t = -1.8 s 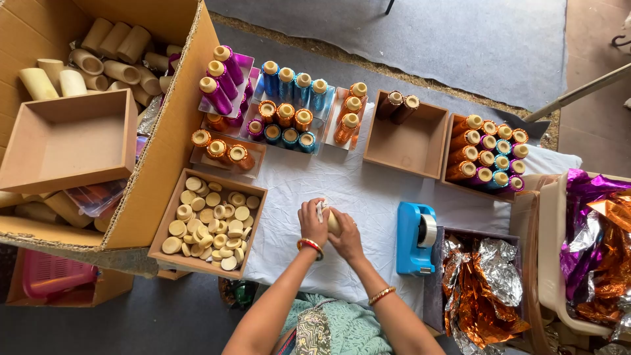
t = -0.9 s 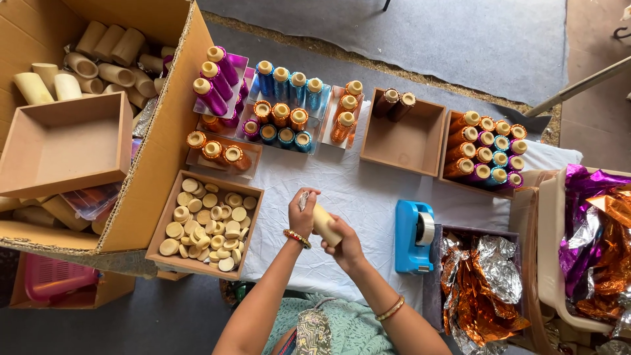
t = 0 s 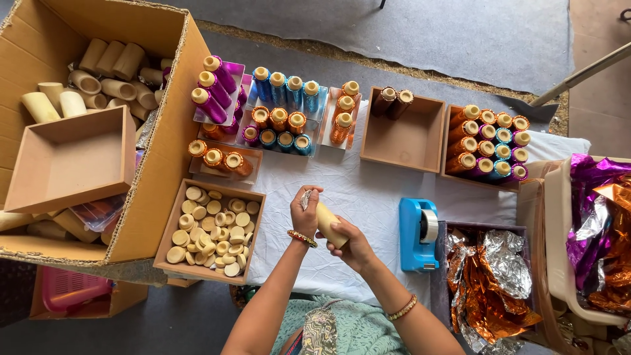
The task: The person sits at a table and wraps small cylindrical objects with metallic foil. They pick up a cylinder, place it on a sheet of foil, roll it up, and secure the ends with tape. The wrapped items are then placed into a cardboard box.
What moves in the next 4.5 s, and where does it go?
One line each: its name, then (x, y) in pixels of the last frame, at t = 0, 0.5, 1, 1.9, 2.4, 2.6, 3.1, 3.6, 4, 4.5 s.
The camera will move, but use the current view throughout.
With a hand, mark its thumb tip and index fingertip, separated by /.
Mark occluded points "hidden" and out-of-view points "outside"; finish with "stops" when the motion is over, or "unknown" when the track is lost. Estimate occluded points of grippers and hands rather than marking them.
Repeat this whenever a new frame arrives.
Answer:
plain cream hollow cylinder: (329, 225) (328, 226) (329, 226) (322, 207) (322, 212) (333, 207) (333, 209) (321, 208) (332, 212) (335, 213)
small crumpled white cloth: (306, 199) (301, 201) (309, 202) (336, 209) (306, 219) (323, 220) (319, 220) (349, 213) (323, 221) (330, 224)
left hand: (315, 191)/(321, 193) (313, 192)/(319, 194) (318, 193)/(323, 196) (335, 206)/(331, 193) (302, 226)/(310, 202) (319, 222)/(318, 200) (317, 224)/(328, 200) (341, 214)/(350, 191) (318, 227)/(327, 203) (323, 229)/(334, 200)
right hand: (333, 223)/(322, 216) (328, 229)/(322, 216) (321, 236)/(328, 211) (337, 211)/(341, 211) (334, 216)/(339, 215) (337, 213)/(343, 208) (340, 217)/(346, 214) (346, 216)/(349, 213) (338, 222)/(346, 218) (341, 221)/(344, 218)

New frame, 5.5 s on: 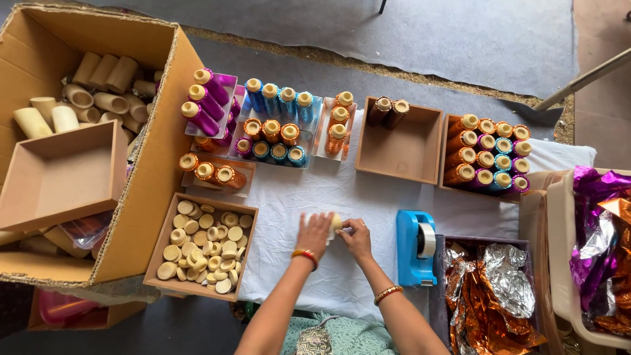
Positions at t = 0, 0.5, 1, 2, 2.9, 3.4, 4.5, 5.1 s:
plain cream hollow cylinder: (333, 222) (325, 229) (326, 231) (318, 227) (338, 230) (328, 224) (348, 189) (348, 189)
small crumpled white cloth: (330, 234) (317, 240) (312, 239) (345, 234) (334, 239) (314, 228) (263, 244) (202, 253)
left hand: (322, 231)/(329, 210) (310, 238)/(323, 217) (306, 240)/(317, 218) (335, 233)/(346, 211) (326, 237)/(338, 215) (316, 236)/(310, 219) (254, 238)/(262, 230) (180, 254)/(193, 244)
right hand: (336, 230)/(341, 226) (331, 231)/(333, 232) (338, 240)/(341, 233) (350, 236)/(349, 231) (341, 238)/(344, 233) (336, 232)/(337, 232) (334, 251)/(329, 238) (242, 231)/(235, 224)

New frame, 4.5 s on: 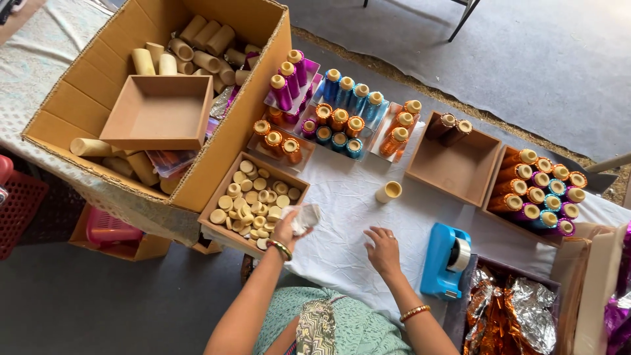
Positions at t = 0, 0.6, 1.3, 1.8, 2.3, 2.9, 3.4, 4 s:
small crumpled white cloth: (304, 218) (249, 209) (338, 214) (383, 239) (389, 233) (378, 206) stops
left hand: (298, 210)/(305, 206) (231, 204)/(243, 199) (333, 202)/(341, 203) (362, 221)/(366, 209) (363, 226)/(365, 216) (371, 211)/(369, 206) stops
right hand: (366, 245)/(365, 232) (287, 201)/(282, 194) (372, 222)/(379, 212) (385, 244)/(395, 229) (386, 240)/(388, 227) (374, 213)/(378, 201) (374, 216)/(379, 203) (379, 215)/(384, 202)

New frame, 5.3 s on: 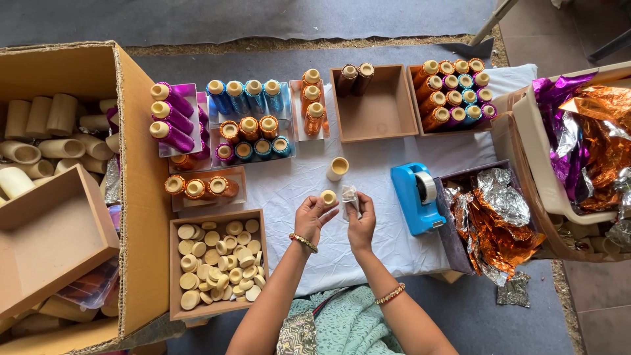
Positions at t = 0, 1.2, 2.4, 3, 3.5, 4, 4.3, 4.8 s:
small crumpled white cloth: (350, 199) (337, 213) (338, 220) (348, 221) (347, 220) (327, 228) (336, 229) (335, 226)
small round cream cap: (328, 198) (331, 202) (331, 214) (336, 210) (338, 214) (322, 222) (329, 223) (323, 219)
left hand: (321, 197)/(323, 200) (331, 204)/(333, 196) (325, 206)/(334, 215) (338, 214)/(335, 206) (341, 224)/(336, 209) (320, 205)/(327, 197) (323, 209)/(300, 180) (316, 211)/(325, 194)
right hand: (348, 202)/(353, 193) (343, 216)/(336, 207) (345, 226)/(339, 215) (343, 221)/(339, 218) (342, 222)/(338, 221) (335, 232)/(326, 222) (334, 229)/(328, 226) (342, 231)/(334, 220)

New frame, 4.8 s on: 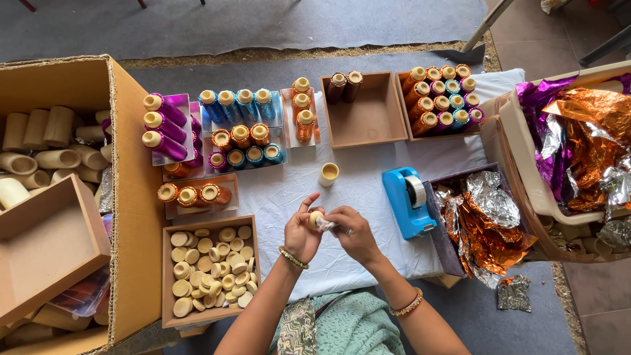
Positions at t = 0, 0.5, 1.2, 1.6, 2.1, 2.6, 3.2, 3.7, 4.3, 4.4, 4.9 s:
small crumpled white cloth: (326, 225) (316, 224) (323, 227) (329, 225) (324, 230) (331, 237) (345, 221) (330, 217) (332, 211) (332, 210) (337, 208)
small round cream cap: (315, 219) (313, 220) (320, 219) (321, 221) (317, 222) (324, 233) (315, 219) (326, 219) (326, 210) stops
left hand: (308, 212)/(317, 194) (312, 215)/(312, 200) (316, 215)/(320, 190) (319, 219)/(319, 185) (313, 216)/(305, 188) (325, 217)/(331, 196) (318, 221)/(316, 205) (328, 218)/(327, 212) (322, 212)/(322, 204) (322, 213)/(323, 206) (334, 213)/(332, 203)
right hand: (333, 230)/(325, 219) (325, 234)/(318, 225) (332, 234)/(324, 227) (329, 232)/(325, 226) (322, 234)/(318, 231) (330, 241)/(327, 235) (346, 222)/(344, 216) (336, 222)/(331, 209) (337, 220)/(332, 203) (336, 217)/(329, 201) (335, 212)/(335, 199)

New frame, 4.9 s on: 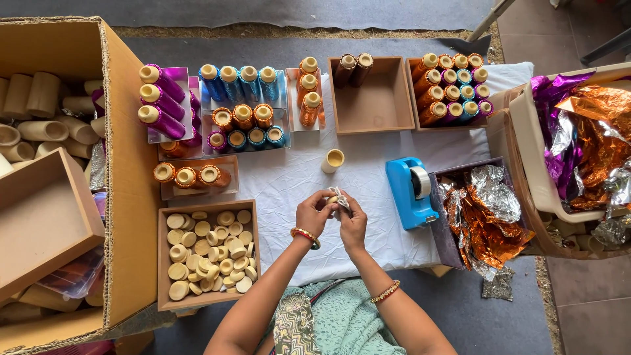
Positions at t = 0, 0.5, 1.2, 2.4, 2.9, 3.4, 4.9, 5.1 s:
small crumpled white cloth: (339, 199) (338, 201) (329, 197) (345, 202) (343, 193) (339, 193) (375, 189) (375, 189)
small round cream cap: (333, 200) (331, 201) hidden (310, 194) stops
left hand: (337, 204)/(335, 194) (331, 199)/(329, 199) (326, 199)/(330, 193) (302, 218)/(301, 208) (299, 244)/(300, 238) (214, 228)/(218, 222) (363, 218)/(365, 214) (364, 218)/(365, 215)
right hand: (338, 203)/(338, 190) (336, 208)/(334, 191) (334, 209)/(330, 190) (350, 211)/(363, 191) (357, 209)/(349, 199) (347, 203)/(343, 193) (563, 166)/(558, 162) (582, 141)/(582, 138)

